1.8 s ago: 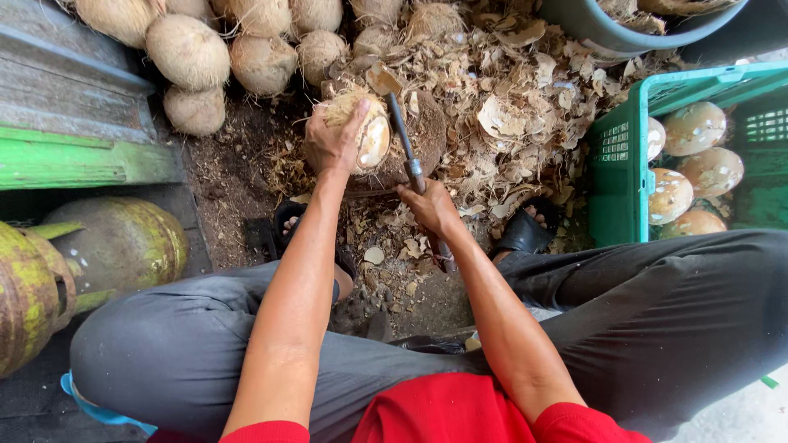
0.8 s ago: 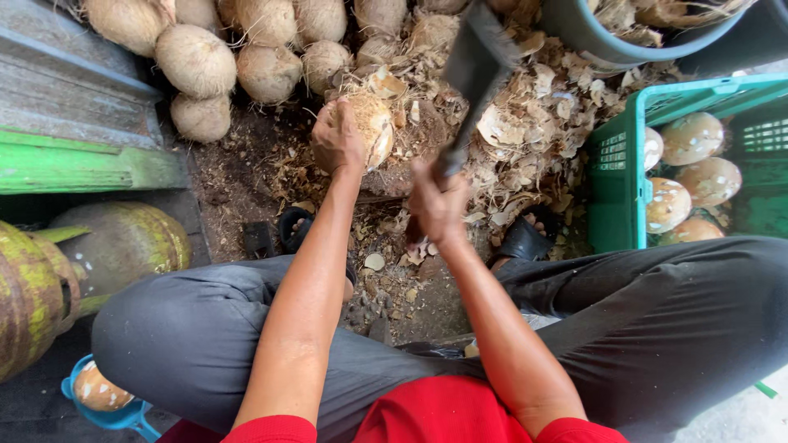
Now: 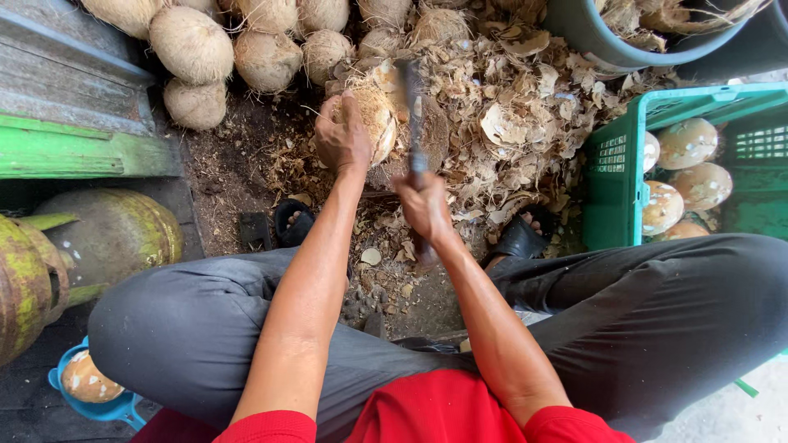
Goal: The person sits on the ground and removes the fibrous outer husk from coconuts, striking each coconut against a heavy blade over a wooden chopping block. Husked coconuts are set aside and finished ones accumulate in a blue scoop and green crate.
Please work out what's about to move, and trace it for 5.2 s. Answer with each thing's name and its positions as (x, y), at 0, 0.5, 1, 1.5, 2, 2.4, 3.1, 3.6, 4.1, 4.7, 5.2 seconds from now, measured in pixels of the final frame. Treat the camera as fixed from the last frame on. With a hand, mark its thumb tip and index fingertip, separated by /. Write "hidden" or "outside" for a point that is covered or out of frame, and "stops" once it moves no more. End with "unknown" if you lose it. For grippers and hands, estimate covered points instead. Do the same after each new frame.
wooden-handled cleaver: (417, 158) (413, 160) (423, 147) (428, 157) (413, 165) (411, 157) (409, 166) (441, 142) (464, 141) (412, 160) (423, 150)
left hand: (344, 90)/(342, 101) (341, 94)/(337, 103) (341, 98)/(334, 106) (336, 94)/(336, 105) (337, 97)/(340, 108) (337, 99)/(333, 105) (332, 111)/(328, 113) (362, 117)/(336, 106) (333, 101)/(330, 111) (344, 103)/(327, 108) (349, 102)/(333, 107)
right hand: (400, 172)/(408, 191) (396, 177)/(412, 194) (401, 166)/(414, 190) (403, 167)/(412, 193) (398, 184)/(402, 198) (394, 177)/(410, 198) (394, 191)/(396, 197) (421, 166)/(429, 171) (426, 162)/(426, 182) (396, 178)/(406, 196) (401, 168)/(408, 183)

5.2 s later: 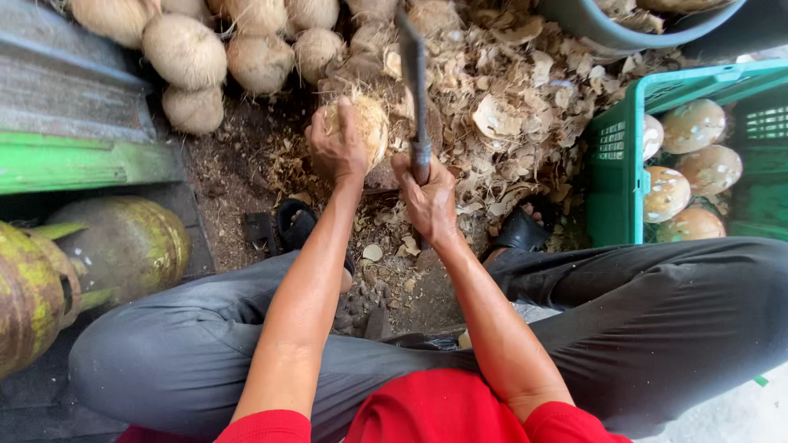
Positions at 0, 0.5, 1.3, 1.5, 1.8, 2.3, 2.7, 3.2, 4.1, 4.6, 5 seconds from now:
wooden-handled cleaver: (420, 148) (427, 154) (420, 150) (422, 157) (438, 143) (406, 162) (439, 142) (429, 154) (408, 170) (412, 160) (414, 157)
left hand: (344, 103)/(330, 108) (340, 108)/(320, 102) (330, 95)/(325, 102) (336, 98)/(327, 104) (336, 97)/(325, 104) (338, 104)/(328, 109) (335, 103)/(332, 106) (332, 103)/(328, 106) (341, 111)/(331, 112) (341, 114)/(329, 104) (337, 98)/(329, 100)
right hand: (398, 167)/(406, 182) (407, 172)/(413, 180) (401, 171)/(409, 189) (399, 167)/(403, 183) (407, 160)/(412, 182) (399, 180)/(405, 194) (408, 156)/(415, 181) (397, 171)/(403, 185) (394, 188)/(397, 199) (396, 179)/(405, 195) (398, 172)/(409, 190)

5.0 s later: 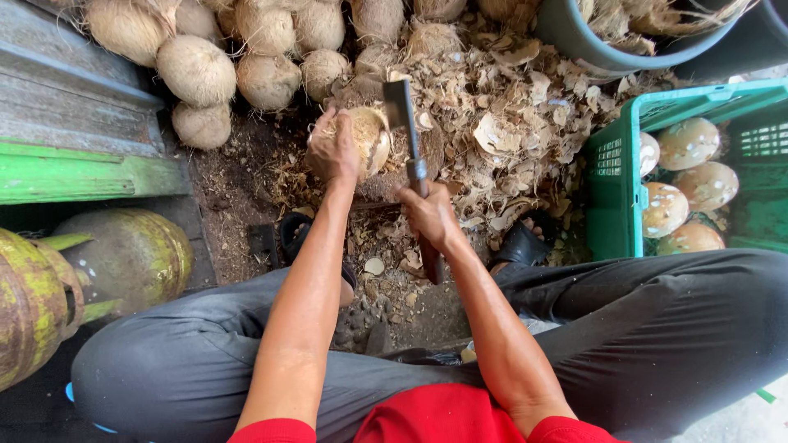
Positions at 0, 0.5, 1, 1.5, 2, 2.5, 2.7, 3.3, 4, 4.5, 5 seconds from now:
wooden-handled cleaver: (416, 167) (426, 159) (433, 158) (421, 167) (407, 172) (423, 160) (406, 178) (424, 153) (431, 162) (398, 163) (400, 173)
left hand: (341, 110)/(332, 113) (342, 114)/(337, 116) (347, 116)/(343, 120) (345, 113)/(344, 114) (341, 116)/(342, 112) (337, 118)/(340, 121) (339, 115)/(339, 120) (353, 127)/(333, 108) (341, 108)/(330, 110) (340, 108)/(326, 109) (334, 122)/(323, 117)
right hand: (400, 183)/(411, 200) (403, 179)/(408, 195) (407, 173)/(414, 197) (396, 181)/(411, 199) (392, 188)/(403, 204) (402, 178)/(409, 196) (399, 193)/(406, 206) (411, 179)/(419, 182) (400, 176)/(402, 190) (383, 181)/(401, 198) (387, 192)/(401, 204)

